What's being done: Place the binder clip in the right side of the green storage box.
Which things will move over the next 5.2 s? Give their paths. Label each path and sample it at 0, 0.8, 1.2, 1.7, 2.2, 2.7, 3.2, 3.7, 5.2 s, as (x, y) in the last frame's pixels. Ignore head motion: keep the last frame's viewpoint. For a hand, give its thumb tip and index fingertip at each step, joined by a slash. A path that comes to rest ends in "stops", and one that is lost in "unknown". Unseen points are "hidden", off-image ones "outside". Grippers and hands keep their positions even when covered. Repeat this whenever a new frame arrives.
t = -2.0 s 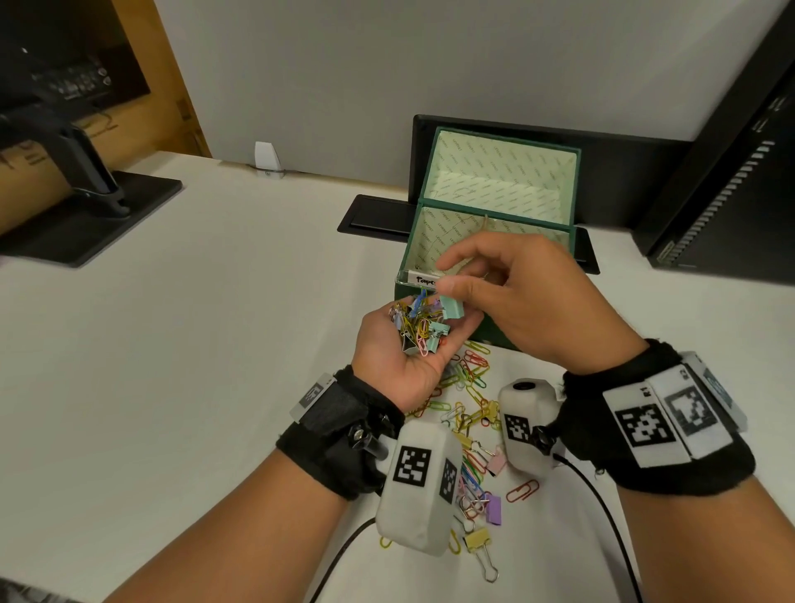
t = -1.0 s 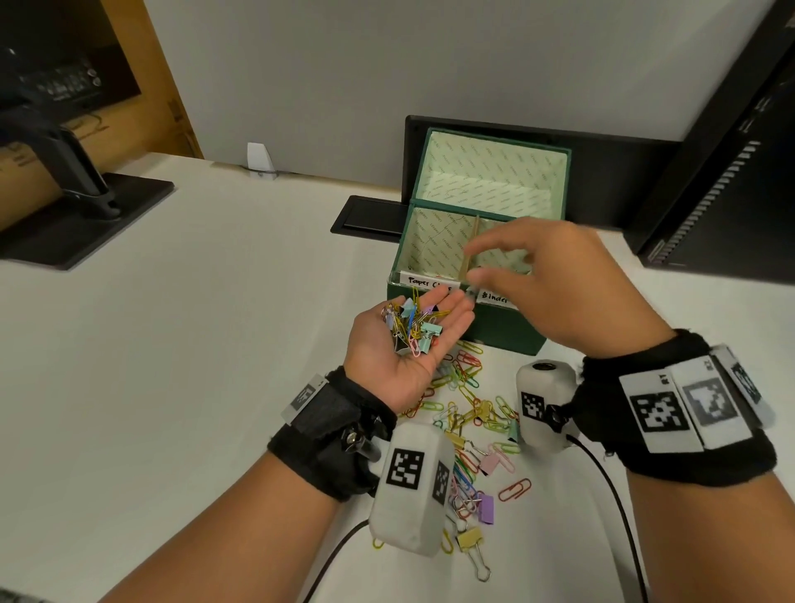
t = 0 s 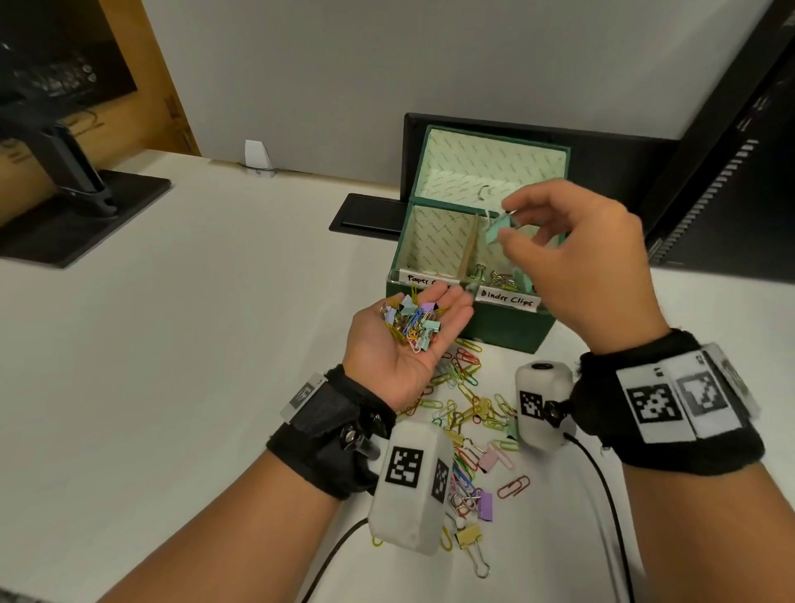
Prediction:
small purple binder clip: (427, 308) (435, 312) (438, 314) (437, 314) (427, 318) (416, 322) (417, 309) (528, 225) hidden
left hand: (408, 294)/(452, 289) (426, 305)/(459, 292) (419, 296)/(462, 295) (416, 297)/(460, 294) (422, 302)/(452, 297) (418, 305)/(444, 294) (417, 303)/(452, 283) (415, 298)/(462, 292) (400, 297)/(447, 285)
right hand: (502, 224)/(500, 204) (419, 309)/(413, 300) (542, 199)/(543, 180) (489, 252)/(481, 245) (425, 318)/(420, 315) (414, 323)/(408, 314) (412, 320)/(409, 297) (528, 224)/(530, 203) (431, 297)/(422, 304)

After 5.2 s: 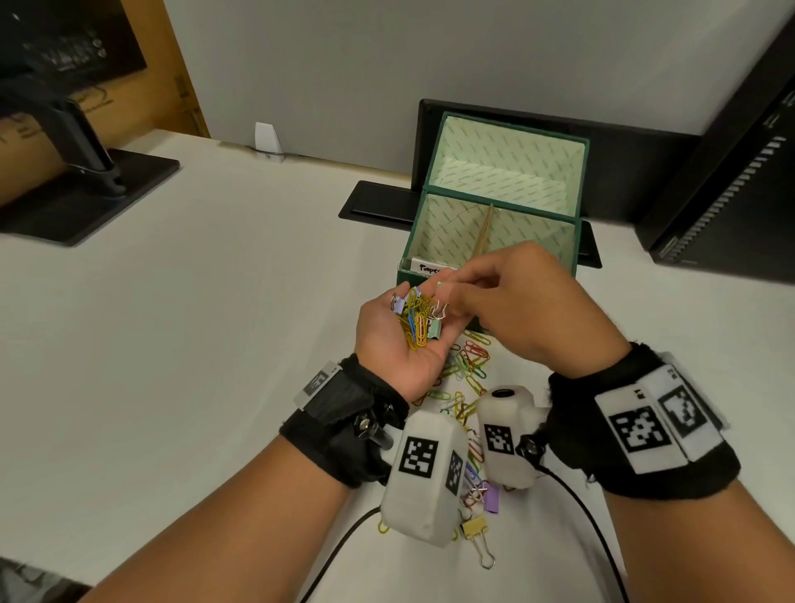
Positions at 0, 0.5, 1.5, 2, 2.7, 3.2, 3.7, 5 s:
small mint binder clip: (434, 328) (435, 330) (420, 315) (531, 217) hidden hidden hidden hidden
lavender binder clip: (399, 305) (399, 305) (398, 305) (403, 306) (451, 269) hidden hidden hidden
pale blue binder clip: hidden hidden hidden (418, 295) (438, 305) (442, 304) (452, 298) hidden
blue paper clip: hidden hidden hidden hidden (439, 337) (443, 340) (452, 358) (444, 348)
small bunch of mixed colored clips: (417, 317) (418, 319) (416, 315) (421, 321) (439, 331) (443, 331) (441, 343) (435, 328)
left hand: (410, 287)/(459, 277) (415, 287)/(464, 283) (409, 288)/(453, 276) (421, 285)/(469, 280) (447, 293)/(491, 291) (447, 292)/(492, 294) (446, 295)/(483, 294) (438, 290)/(483, 288)
right hand: (444, 287)/(434, 294) (516, 247)/(520, 233) (435, 293)/(425, 305) (521, 224)/(520, 199) (458, 257)/(450, 253) (464, 267)/(472, 267) (443, 297)/(456, 303) (557, 196)/(543, 194)

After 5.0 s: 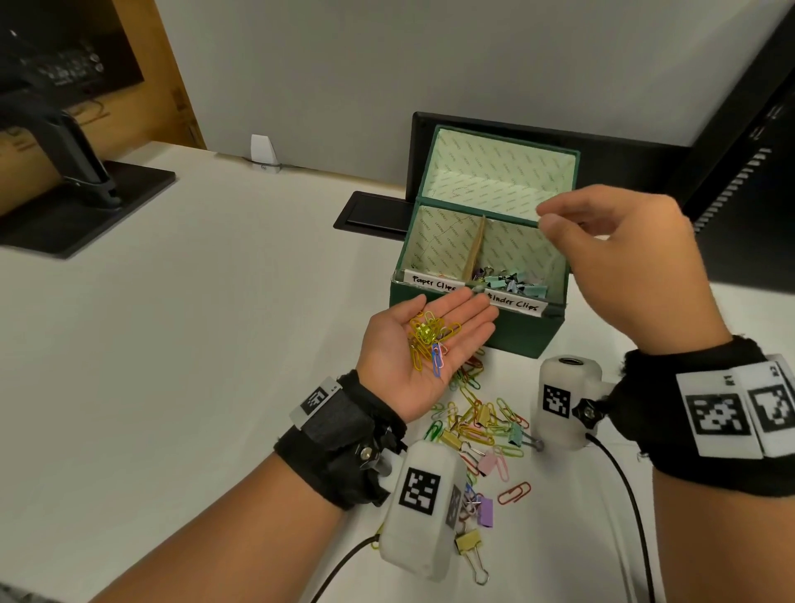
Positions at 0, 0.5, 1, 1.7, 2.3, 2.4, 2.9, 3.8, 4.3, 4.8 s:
lime green binder clip: (426, 332) (423, 334) (417, 324) (418, 324) (413, 321) stops
blue paper clip: (437, 359) (430, 359) (433, 321) (470, 260) (450, 216) hidden hidden hidden hidden hidden
small bunch of mixed colored clips: (429, 339) (425, 340) (417, 338) (420, 334) (417, 331) (418, 331) (410, 323) (409, 325) (407, 325) (397, 324)
left hand: (432, 301)/(476, 299) (427, 305)/(464, 302) (418, 304)/(452, 307) (417, 298)/(469, 290) (412, 295)/(460, 291) (413, 296)/(461, 293) (407, 290)/(449, 281) (400, 283)/(444, 271) (407, 290)/(446, 268) (394, 281)/(427, 286)
right hand: (547, 209)/(533, 207) (430, 366)/(407, 324) (433, 329)/(421, 319) (458, 272)/(457, 256) (440, 232)/(441, 222) (442, 257)/(440, 244) (395, 344)/(401, 316) (448, 313)/(444, 302) (433, 231)/(425, 233) (410, 333)/(390, 310)

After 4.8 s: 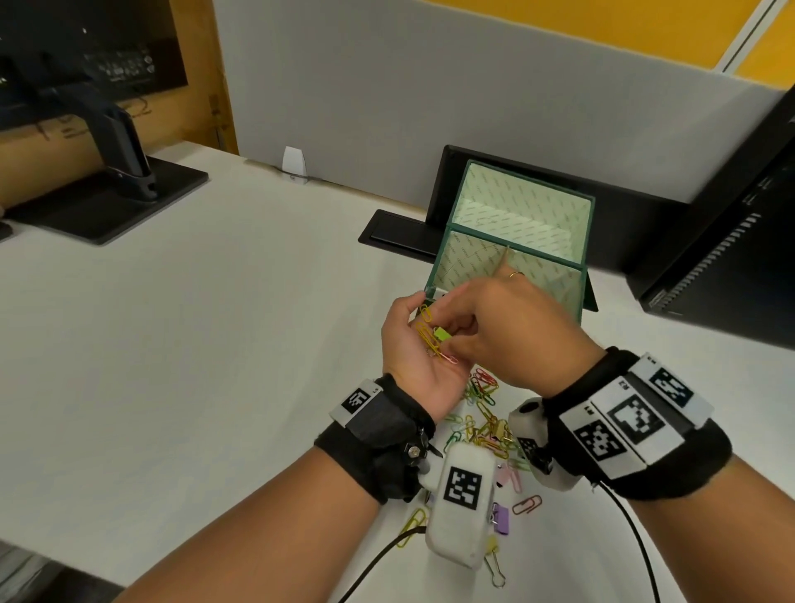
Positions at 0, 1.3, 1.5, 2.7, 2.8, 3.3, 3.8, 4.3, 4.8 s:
lime green binder clip: (441, 333) (529, 319) (543, 317) hidden hidden hidden hidden hidden hidden
large pile of paper clips and binder clips: (488, 435) (488, 435) (488, 435) (488, 435) (488, 435) (458, 429) (463, 425) (464, 412) (452, 402)
left hand: (429, 297)/(465, 305) (423, 288)/(477, 292) (418, 290)/(469, 287) (445, 282)/(453, 300) (459, 281)/(469, 300) (413, 359)/(418, 334) (450, 470)/(439, 361) (429, 466)/(447, 362) (441, 421)/(452, 388)
right hand: (441, 346)/(423, 324) (436, 363)/(422, 331) (434, 339)/(404, 317) (490, 279)/(497, 300) (499, 342)/(518, 365) (453, 561)/(469, 549) (536, 482)/(552, 421) (503, 474)/(519, 382) (432, 441)/(448, 389)

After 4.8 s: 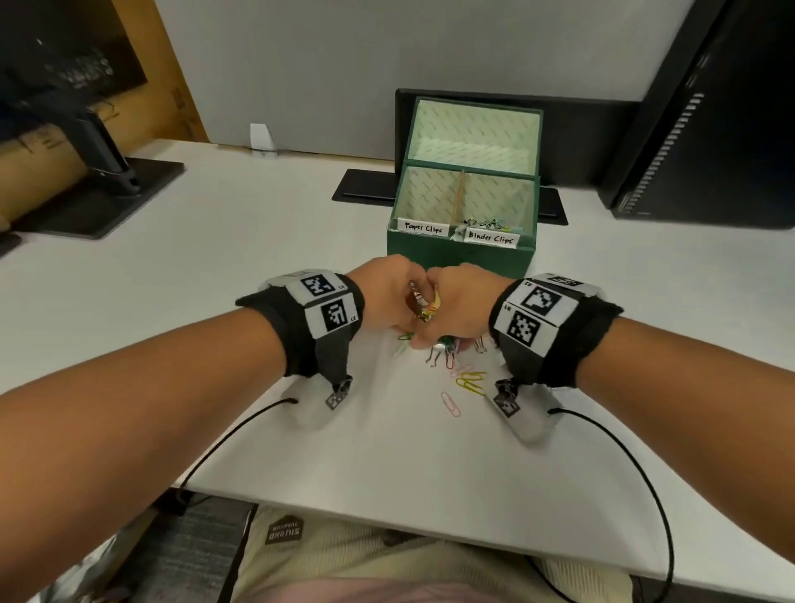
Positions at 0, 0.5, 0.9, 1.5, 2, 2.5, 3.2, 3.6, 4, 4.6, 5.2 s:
large pile of paper clips and binder clips: (429, 317) (438, 324) (454, 277) (399, 276) (351, 273) (346, 278) (346, 282) (345, 284) (347, 284) (421, 296) (399, 278)
left hand: (419, 332)/(427, 305) (413, 266)/(429, 257) (429, 232)/(477, 249) (392, 255)/(434, 236) (344, 251)/(379, 236) (337, 256)/(368, 241) (334, 258)/(368, 242) (338, 259)/(372, 243) (337, 259)/(370, 245) (413, 273)/(443, 260) (387, 255)/(419, 241)
right hand: (412, 349)/(424, 308) (449, 314)/(453, 311) (437, 276)/(438, 270) (427, 269)/(434, 244) (440, 358)/(439, 296) (414, 382)/(451, 375) (424, 341)/(435, 271) (398, 348)/(427, 282) (426, 321)/(415, 319) (410, 249)/(402, 244) (399, 180)/(416, 222)

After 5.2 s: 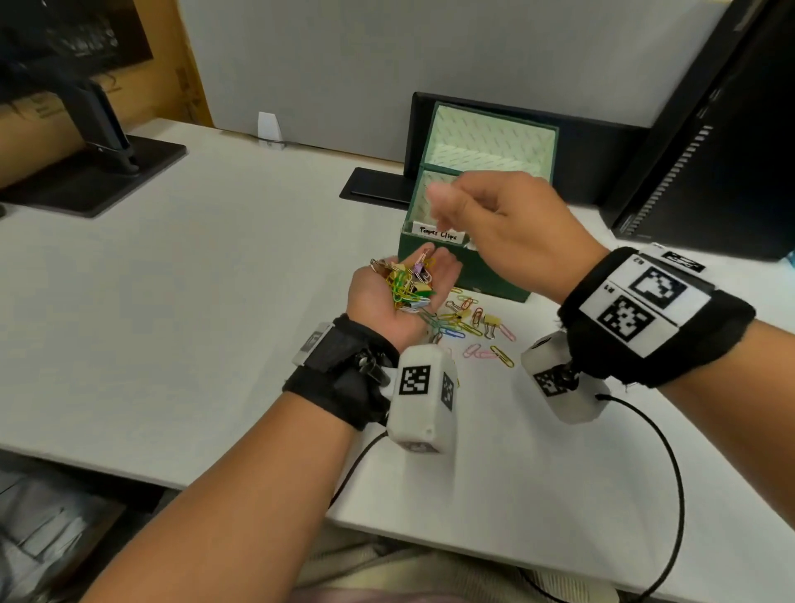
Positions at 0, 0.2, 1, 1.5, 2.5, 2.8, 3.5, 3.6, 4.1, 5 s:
large pile of paper clips and binder clips: (407, 282) (370, 253) (339, 252) (345, 255) (369, 275) (411, 279) (397, 277) (388, 271) (388, 276) (382, 274)
left hand: (402, 258)/(437, 246) (367, 234)/(398, 220) (336, 231)/(364, 213) (341, 232)/(371, 216) (360, 254)/(398, 241) (406, 257)/(440, 247) (399, 255)/(427, 241) (390, 250)/(418, 234) (382, 257)/(415, 240) (376, 250)/(410, 236)
right hand: (432, 184)/(441, 228) (445, 243)/(468, 262) (376, 332)/(380, 301) (414, 380)/(386, 359) (463, 322)/(457, 315) (466, 252)/(463, 237) (447, 305)/(459, 263) (463, 381)/(463, 298) (468, 317)/(452, 321) (440, 237)/(461, 255)

